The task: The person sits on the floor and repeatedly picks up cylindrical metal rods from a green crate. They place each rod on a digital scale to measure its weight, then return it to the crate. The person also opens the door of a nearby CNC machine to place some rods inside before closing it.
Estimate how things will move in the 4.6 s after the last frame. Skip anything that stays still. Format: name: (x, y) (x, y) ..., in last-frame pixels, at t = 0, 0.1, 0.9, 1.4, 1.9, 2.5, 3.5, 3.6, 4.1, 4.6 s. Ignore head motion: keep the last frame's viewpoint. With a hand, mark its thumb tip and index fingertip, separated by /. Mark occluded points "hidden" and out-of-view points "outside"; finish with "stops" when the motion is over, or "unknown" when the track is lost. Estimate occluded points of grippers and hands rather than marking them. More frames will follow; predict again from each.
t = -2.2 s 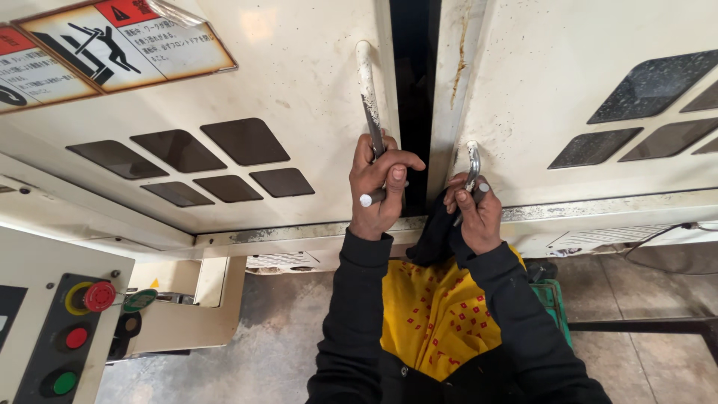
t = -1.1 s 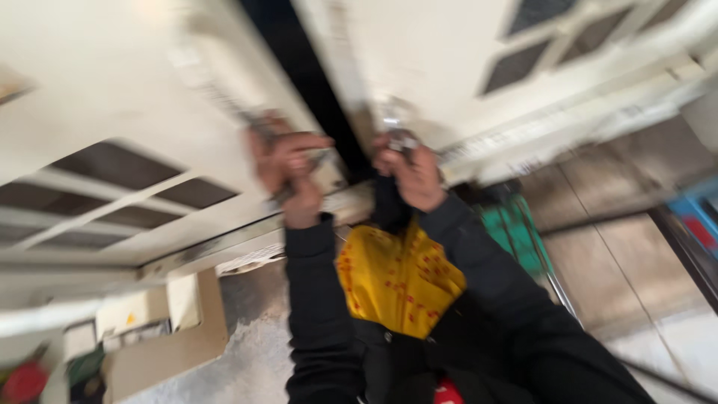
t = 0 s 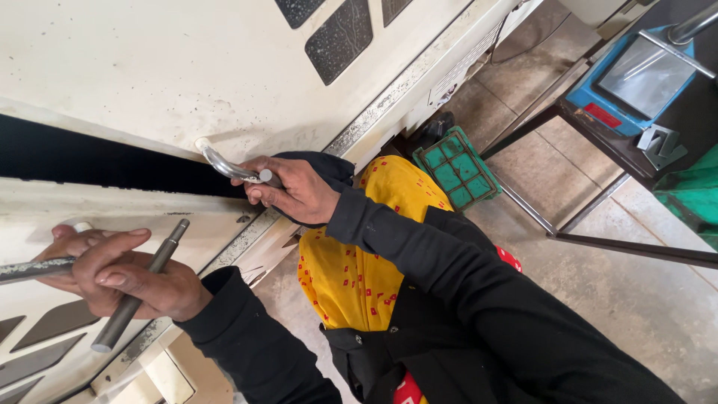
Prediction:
cream sliding door with warning labels: (50, 297) (50, 300) (43, 300) (38, 303) (38, 295) (28, 300) outside outside outside outside
plain cream sliding door with windows: (230, 62) (230, 61) (214, 53) (209, 55) (207, 43) (210, 44) (280, 1) outside outside outside
dark steel rod: (141, 285) (142, 285) (142, 282) (143, 286) (135, 288) (139, 285) (160, 256) stops
dark steel rod: (268, 178) (269, 178) (268, 180) (268, 185) (263, 179) (264, 181) (286, 153) (288, 151) (297, 153) (294, 148)
dark navy cloth: (320, 172) (319, 171) (315, 170) (317, 169) (316, 168) (317, 169) (307, 202) (306, 201) (300, 200) (296, 201)
left hand: (112, 275)/(134, 239) (114, 275)/(137, 239) (106, 273)/(132, 240) (111, 278)/(127, 251) (105, 272)/(127, 241) (106, 270)/(130, 240) (134, 239)/(170, 201) (135, 233)/(171, 199) (140, 236)/(177, 198) (134, 232)/(170, 194)
right hand: (252, 191)/(239, 170) (252, 190)/(239, 169) (251, 192)/(236, 175) (251, 199)/(237, 176) (246, 193)/(230, 172) (248, 193)/(233, 176) (267, 161)/(259, 154) (268, 160)/(260, 153) (276, 162)/(266, 152) (274, 161)/(262, 148)

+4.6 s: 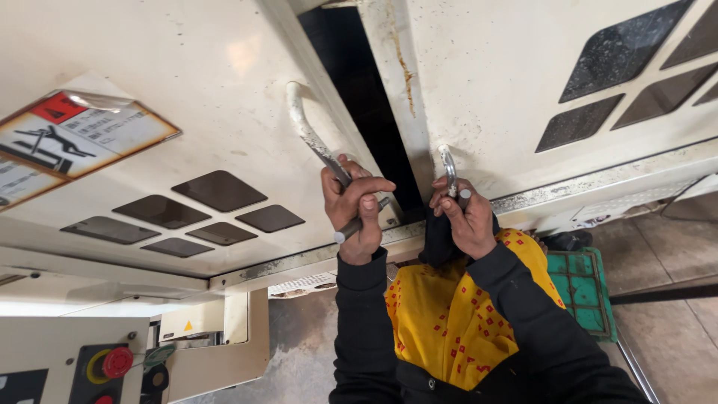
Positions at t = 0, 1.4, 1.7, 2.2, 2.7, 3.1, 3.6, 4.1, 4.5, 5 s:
cream sliding door with warning labels: (219, 144) (210, 143) (211, 141) (209, 142) (209, 142) (211, 141) (208, 141) (202, 144) stops

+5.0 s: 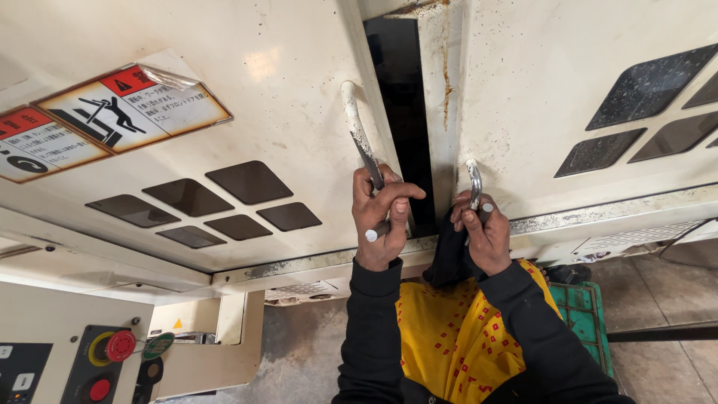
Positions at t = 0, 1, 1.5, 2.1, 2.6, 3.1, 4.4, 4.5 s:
cream sliding door with warning labels: (255, 132) (84, 176) (109, 209) (38, 192) stops
plain cream sliding door with windows: (567, 101) (701, 83) outside hidden hidden hidden hidden hidden
dark steel rod: (380, 230) (225, 236) (142, 250) (283, 219) (303, 234) (321, 247) (325, 253) (324, 254)
dark steel rod: (485, 212) (640, 176) hidden hidden (385, 229) (346, 166) hidden hidden
shiny machined steel rod: hidden hidden (237, 123) (237, 123) (235, 125) (317, 237) (310, 238) (309, 237)
dark navy cloth: (450, 257) (537, 231) (680, 204) hidden hidden hidden hidden hidden
left hand: (405, 196)/(419, 189) (220, 208)/(236, 209) (118, 221)/(138, 223) (280, 208)/(282, 201) (269, 130)/(264, 122) (321, 250)/(320, 231) (324, 258)/(311, 236) (324, 257)/(311, 235)
right hand: (466, 210)/(458, 201) (616, 168)/(604, 173) outside (408, 241)/(399, 233) (394, 234)/(388, 225) (349, 175)/(354, 156) unknown

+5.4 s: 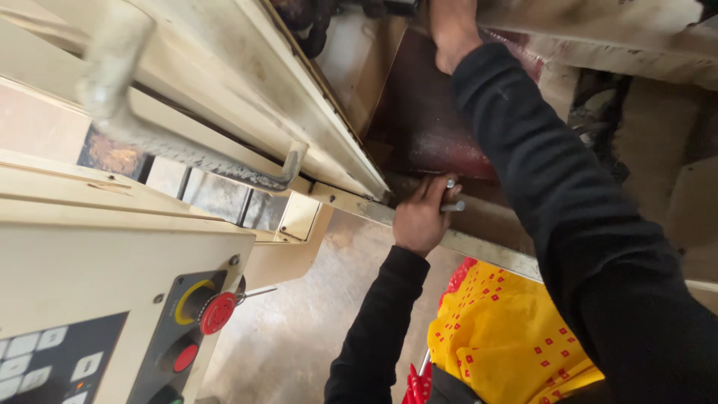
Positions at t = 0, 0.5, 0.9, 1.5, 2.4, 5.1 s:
dark steel rod: (452, 206) (441, 205) (441, 200) outside outside hidden
shiny machined steel rod: (450, 185) (444, 186) (450, 189) outside outside outside
left hand: (454, 199)/(451, 178) (444, 199)/(447, 179) (460, 193)/(463, 185) outside outside outside

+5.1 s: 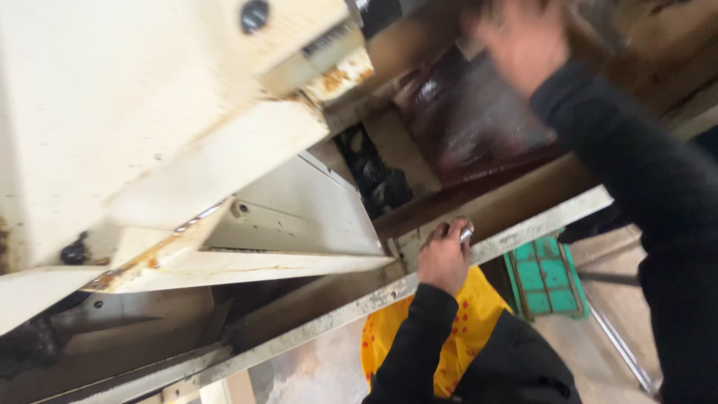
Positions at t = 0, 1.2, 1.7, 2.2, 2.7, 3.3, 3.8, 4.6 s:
plain cream sliding door with windows: hidden hidden hidden (687, 130) (581, 191) (367, 221) (336, 276) (357, 225)
shiny machined steel rod: (466, 233) (468, 231) (471, 223) (473, 216) (402, 304) outside outside outside
dark navy cloth: hidden hidden hidden (652, 196) (526, 268) (454, 249) (418, 269) (431, 265)
left hand: (466, 241)/(462, 221) (466, 235)/(464, 222) (470, 231)/(466, 215) (475, 222)/(470, 208) (412, 284)/(410, 270) outside outside (28, 399)/(42, 386)

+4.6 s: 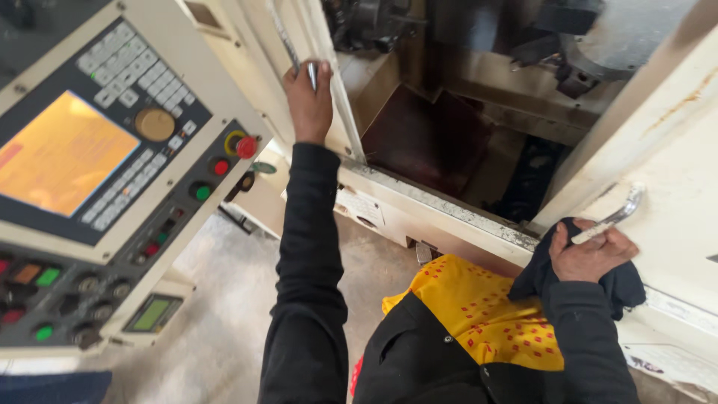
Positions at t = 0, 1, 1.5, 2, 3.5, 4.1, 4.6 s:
cream sliding door with warning labels: (286, 56) (449, 56) (492, 52) (496, 44) (506, 46) (469, 101) (469, 101)
plain cream sliding door with windows: (673, 163) (666, 179) (662, 230) (654, 238) (698, 227) stops
shiny machined steel rod: (313, 75) (522, 184) (622, 222) (620, 218) (605, 215) (586, 382) outside
shiny machined steel rod: hidden hidden hidden hidden hidden (605, 397) outside
dark navy cloth: (578, 269) (562, 267) (568, 287) (558, 288) (589, 304) stops
left hand: (326, 62)/(324, 66) (543, 191)/(542, 181) (630, 238)/(636, 215) (631, 234)/(637, 214) (612, 229)/(614, 219) (597, 384)/(624, 382) outside
right hand: (561, 226)/(611, 230) (567, 240)/(592, 232) (552, 236)/(611, 229) (556, 242)/(600, 227) (615, 331)/(596, 324) outside/(558, 400) outside

